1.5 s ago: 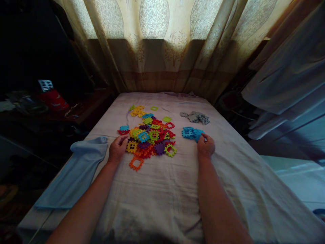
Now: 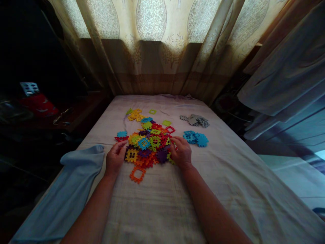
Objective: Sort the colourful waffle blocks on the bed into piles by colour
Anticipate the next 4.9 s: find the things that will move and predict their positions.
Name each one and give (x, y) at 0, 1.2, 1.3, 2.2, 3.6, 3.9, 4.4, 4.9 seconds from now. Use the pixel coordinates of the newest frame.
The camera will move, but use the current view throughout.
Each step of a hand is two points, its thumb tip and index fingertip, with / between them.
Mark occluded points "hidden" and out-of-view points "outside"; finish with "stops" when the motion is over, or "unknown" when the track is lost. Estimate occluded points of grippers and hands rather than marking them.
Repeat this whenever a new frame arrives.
blue open-centre waffle block: (144, 143) (193, 123) (199, 130) hidden hidden hidden hidden hidden
blue waffle block: hidden hidden hidden hidden (148, 131) (148, 131) (169, 125) (170, 127)
left hand: (125, 147)/(126, 143) (120, 137)/(120, 135) (119, 135)/(119, 133) stops
right hand: (172, 142)/(169, 139) (196, 126)/(195, 125) (201, 129)/(201, 129) (153, 133)/(152, 129) (152, 133)/(150, 133) (150, 132)/(149, 132) (169, 127)/(170, 129) (171, 129)/(172, 131)

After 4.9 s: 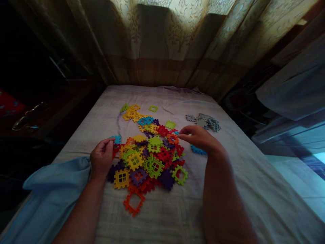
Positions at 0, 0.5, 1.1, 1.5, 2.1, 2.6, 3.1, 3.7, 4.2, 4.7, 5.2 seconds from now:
blue waffle block: (176, 134) (193, 136) hidden hidden hidden hidden hidden hidden hidden hidden hidden
blue waffle block: (148, 120) (148, 120) (147, 120) (152, 121) (192, 133) hidden hidden hidden hidden hidden hidden
blue open-centre waffle block: (143, 122) (143, 122) (143, 122) (143, 122) (143, 122) (143, 122) (142, 122) (190, 131) hidden hidden hidden
bunch of grey waffle blocks: (206, 122) (206, 122) (206, 122) (206, 122) (206, 122) (206, 122) (206, 122) (206, 122) (203, 119) (204, 114) (207, 113)
right hand: (178, 136)/(178, 138) (195, 137)/(194, 137) (148, 125)/(150, 118) (154, 125)/(155, 121) (193, 134)/(194, 129) (174, 128)/(173, 124) (142, 124)/(147, 121) (190, 136)/(192, 130) (196, 121)/(204, 114) (196, 114)/(203, 108) (187, 117)/(187, 112)

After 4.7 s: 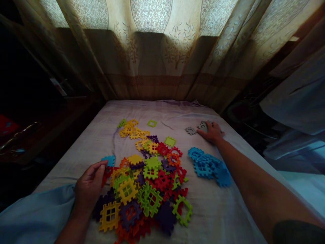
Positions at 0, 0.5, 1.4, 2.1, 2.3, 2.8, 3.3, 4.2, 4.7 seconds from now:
bunch of blue waffle blocks: (209, 166) (209, 166) (195, 152) (178, 125) (179, 126) (183, 126) stops
left hand: (103, 166)/(106, 163) (103, 165)/(105, 163) (103, 165)/(107, 161) (89, 167)/(92, 162) (85, 168)/(88, 162) (88, 167)/(90, 160) (95, 166)/(98, 159) stops
right hand: (198, 129)/(206, 122) (189, 132)/(188, 127) (189, 158)/(192, 145) (173, 124)/(179, 119) (176, 123)/(179, 119) (118, 158)/(115, 154) (111, 166)/(110, 160) (111, 171)/(105, 160) (113, 173)/(107, 160)

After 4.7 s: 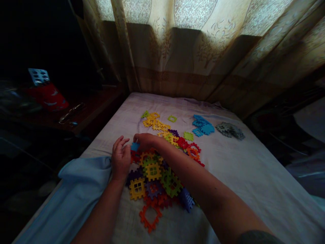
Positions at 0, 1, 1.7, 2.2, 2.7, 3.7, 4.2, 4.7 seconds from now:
heap of multicoloured waffle blocks: (161, 173) (162, 170) (164, 160) (165, 158) stops
green open-centre waffle block: hidden hidden (193, 182) (194, 184) (193, 182) (227, 176) (233, 179) (233, 179)
left hand: (127, 145)/(128, 140) (129, 145)/(130, 141) (157, 208)/(156, 177) (156, 170)/(156, 160) unknown
right hand: (138, 154)/(132, 143) (177, 190)/(174, 162) (200, 171)/(195, 167) (191, 183)/(192, 174) (185, 185)/(187, 171) (223, 175)/(227, 168) (203, 174)/(201, 168) (206, 173)/(203, 173)

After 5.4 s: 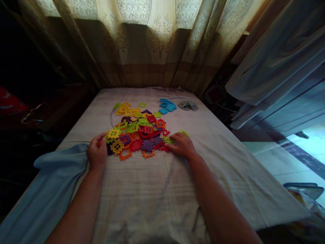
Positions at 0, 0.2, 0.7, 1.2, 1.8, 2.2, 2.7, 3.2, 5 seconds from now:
green waffle block: (168, 140) (169, 139) (184, 134) (182, 135) (182, 136) (182, 136) hidden hidden hidden
green lattice waffle block: hidden hidden hidden hidden hidden (132, 142) (160, 127) (184, 133) hidden
left hand: (104, 139)/(104, 135) (104, 139)/(104, 134) (101, 139)/(100, 134) (113, 140)/(114, 134) (125, 141)/(125, 134) (123, 141)/(124, 135) (113, 139)/(115, 136) (126, 143)/(127, 137) (118, 142)/(126, 144)
right hand: (167, 144)/(169, 140) (168, 142)/(170, 138) (182, 135)/(187, 132) (180, 134)/(179, 131) (138, 139)/(136, 135) (135, 144)/(137, 145) (164, 127)/(165, 132) (188, 130)/(188, 133) (189, 125)/(189, 126)

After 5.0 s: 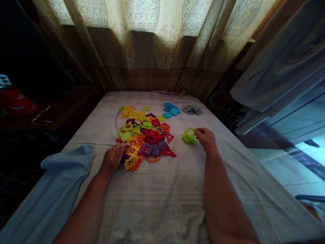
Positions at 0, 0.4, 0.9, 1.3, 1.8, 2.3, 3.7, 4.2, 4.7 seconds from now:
green waffle block: hidden hidden (153, 130) (153, 133) (152, 132) (192, 131) (190, 134) hidden hidden
green waffle block: hidden hidden hidden hidden hidden (153, 130) (154, 128) (189, 132) (189, 134)
right hand: (194, 130)/(194, 131) (193, 131)/(192, 132) (148, 142)/(148, 136) (157, 134)/(156, 130) (155, 135)/(153, 128) (195, 131)/(194, 129) (154, 131)/(153, 131) (190, 132)/(189, 132) (165, 129)/(163, 128)

